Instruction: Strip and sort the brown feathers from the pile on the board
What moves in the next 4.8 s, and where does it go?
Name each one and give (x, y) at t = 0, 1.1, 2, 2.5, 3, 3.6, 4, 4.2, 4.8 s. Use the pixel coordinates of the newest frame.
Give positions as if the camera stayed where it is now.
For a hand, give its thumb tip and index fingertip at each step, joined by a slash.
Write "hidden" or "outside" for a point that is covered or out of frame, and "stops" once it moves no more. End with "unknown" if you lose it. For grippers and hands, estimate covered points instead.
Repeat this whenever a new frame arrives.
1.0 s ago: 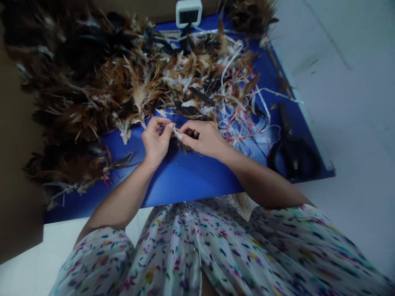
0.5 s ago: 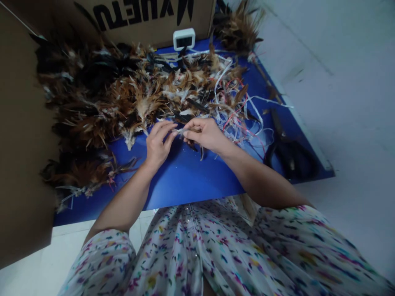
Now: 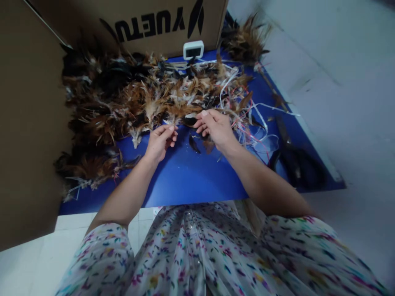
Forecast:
small brown feather tuft: (174, 118) (78, 135) hidden hidden hidden hidden hidden hidden hidden
golden-brown feather bunch: (154, 109) (154, 109) (154, 109) (153, 102) (145, 102) (144, 89) (132, 93) (127, 90) (121, 98)
left hand: (177, 126)/(176, 130) (79, 154)/(80, 157) (130, 144)/(133, 142) (150, 120)/(150, 120) (151, 115)/(150, 119) (145, 101)/(142, 107) (136, 105)/(133, 112) (134, 104)/(129, 111) (132, 104)/(132, 113)
right hand: (199, 107)/(196, 120) (188, 140)/(184, 138) (188, 138)/(186, 137) (189, 139)/(187, 138) (188, 137)/(187, 136) (189, 138)/(187, 136) (189, 138)/(187, 136) (188, 138)/(185, 137) (172, 130)/(169, 129)

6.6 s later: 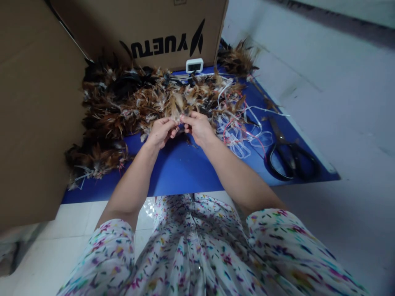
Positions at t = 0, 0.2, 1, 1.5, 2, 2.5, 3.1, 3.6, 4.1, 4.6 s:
golden-brown feather bunch: (176, 106) (178, 104) (183, 106) (175, 101) (170, 98) (161, 97) (151, 85) (94, 93) (130, 109) (146, 104)
left hand: (181, 120)/(176, 125) (180, 121)/(175, 126) (183, 125)/(179, 127) (180, 114)/(173, 115) (176, 109)/(172, 115) (171, 109)/(164, 117) (160, 101)/(156, 107) (106, 113)/(102, 120) (130, 124)/(124, 133) (146, 118)/(140, 127)
right hand: (176, 114)/(186, 120) (180, 114)/(187, 118) (187, 108)/(194, 113) (195, 98)/(198, 106) (182, 120)/(179, 104) (194, 112)/(189, 114) (170, 134)/(163, 130) (186, 110)/(182, 117) (161, 143)/(155, 118) (165, 126)/(164, 134)

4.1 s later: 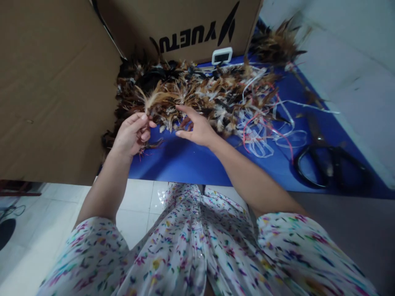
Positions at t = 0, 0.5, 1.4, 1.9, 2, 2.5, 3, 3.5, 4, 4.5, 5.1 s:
golden-brown feather bunch: (153, 99) (167, 96) (135, 127) (124, 139) stops
small pale feather scrap: hidden hidden hidden hidden hidden (206, 125) (207, 124) (203, 124) (204, 121) (207, 116) hidden
left hand: (151, 113)/(146, 121) (165, 108)/(160, 116) unknown
right hand: (177, 134)/(174, 109) (182, 117)/(181, 125) (207, 100)/(202, 108) (210, 96)/(209, 105) (214, 93)/(209, 102) (222, 88)/(218, 93) (227, 93)/(230, 83) (208, 120)/(203, 124) (208, 119)/(201, 122) (213, 116)/(206, 118) (224, 98)/(213, 95)

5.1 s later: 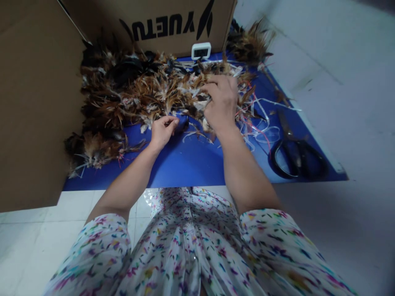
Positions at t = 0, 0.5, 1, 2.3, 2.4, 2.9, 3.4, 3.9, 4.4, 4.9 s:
left hand: (177, 120)/(178, 122) (181, 120)/(180, 122) (183, 119)/(182, 125) (180, 121)/(180, 125) (181, 120)/(181, 125) (202, 150)/(209, 145) (198, 142)/(199, 141) (174, 117)/(174, 116) (183, 126)/(181, 124) (167, 118)/(166, 116)
right hand: (207, 95)/(196, 92) (186, 118)/(180, 120) (184, 120)/(181, 123) (204, 105)/(199, 104) (207, 102)/(202, 100) (198, 102)/(201, 90) (200, 107)/(199, 98) (214, 70)/(205, 73) (203, 136)/(204, 137) (214, 116)/(213, 114)

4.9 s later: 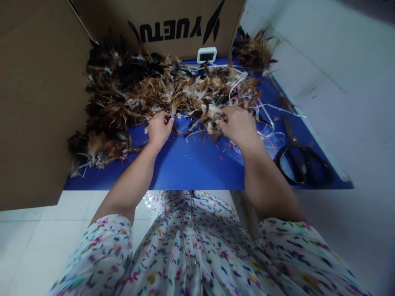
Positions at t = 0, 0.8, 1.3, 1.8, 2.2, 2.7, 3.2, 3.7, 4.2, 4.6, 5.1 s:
left hand: (171, 119)/(171, 118) (200, 123)/(193, 129) (196, 129)/(196, 132) (194, 131)/(195, 133) stops
right hand: (219, 119)/(218, 117) (193, 119)/(197, 123) (193, 117)/(203, 126) (194, 116)/(204, 127) (192, 119)/(201, 128) (193, 119)/(202, 128) (193, 121)/(206, 128) (196, 117)/(205, 125) (194, 120)/(206, 126) (194, 120)/(203, 125) (198, 116)/(208, 124)

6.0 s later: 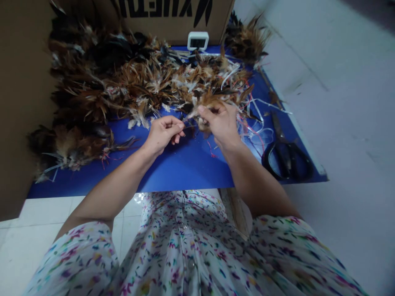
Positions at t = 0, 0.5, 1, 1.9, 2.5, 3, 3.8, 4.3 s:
reddish-brown feather tuft: (209, 102) (223, 90) (202, 111) (201, 111) (223, 99) (243, 88) (201, 114) (187, 107)
left hand: (188, 124)/(182, 127) (186, 120)/(184, 124) (189, 122)/(184, 125) (190, 123)/(182, 129) (189, 122)/(181, 128) (192, 129)/(184, 130) (189, 122)/(183, 130) (181, 117)/(178, 122)
right hand: (195, 102)/(205, 114) (208, 94)/(209, 106) (183, 119)/(188, 117) (182, 116)/(187, 124) (201, 97)/(204, 109) (221, 87)/(217, 94) (186, 121)/(192, 110) (190, 118)/(194, 103)

